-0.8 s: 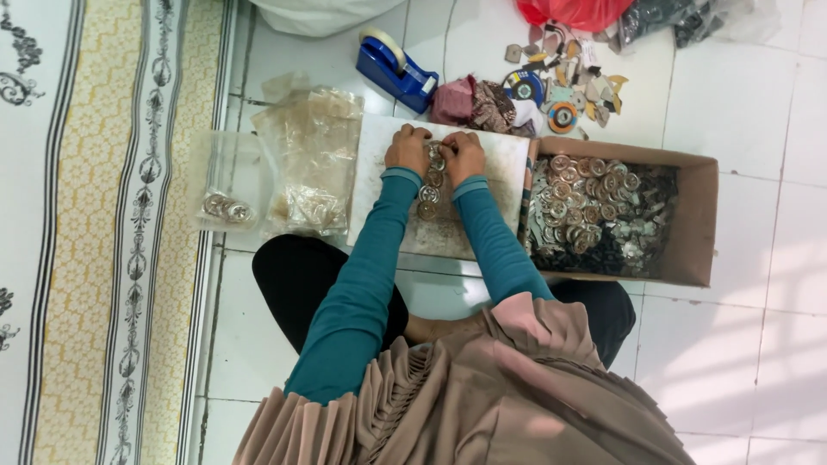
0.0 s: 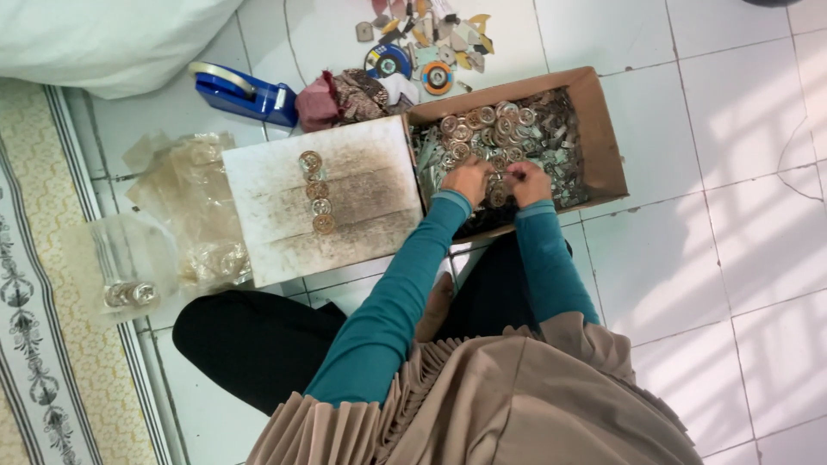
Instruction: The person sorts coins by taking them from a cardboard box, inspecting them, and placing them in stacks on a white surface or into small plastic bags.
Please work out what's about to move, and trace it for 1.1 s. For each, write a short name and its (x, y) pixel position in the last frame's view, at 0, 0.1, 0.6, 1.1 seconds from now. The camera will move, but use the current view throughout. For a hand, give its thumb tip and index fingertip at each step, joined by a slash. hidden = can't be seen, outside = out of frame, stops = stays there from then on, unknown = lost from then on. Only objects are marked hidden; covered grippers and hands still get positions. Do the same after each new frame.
shiny round metal coin: (498, 191) (504, 189) (487, 194) (381, 149)
left hand: (487, 175)/(492, 171) (492, 192)/(496, 180) (475, 196)/(478, 182) (382, 146)/(377, 127)
right hand: (503, 176)/(509, 169) (502, 195)/(506, 183) (497, 193)/(499, 186) (393, 146)/(397, 139)

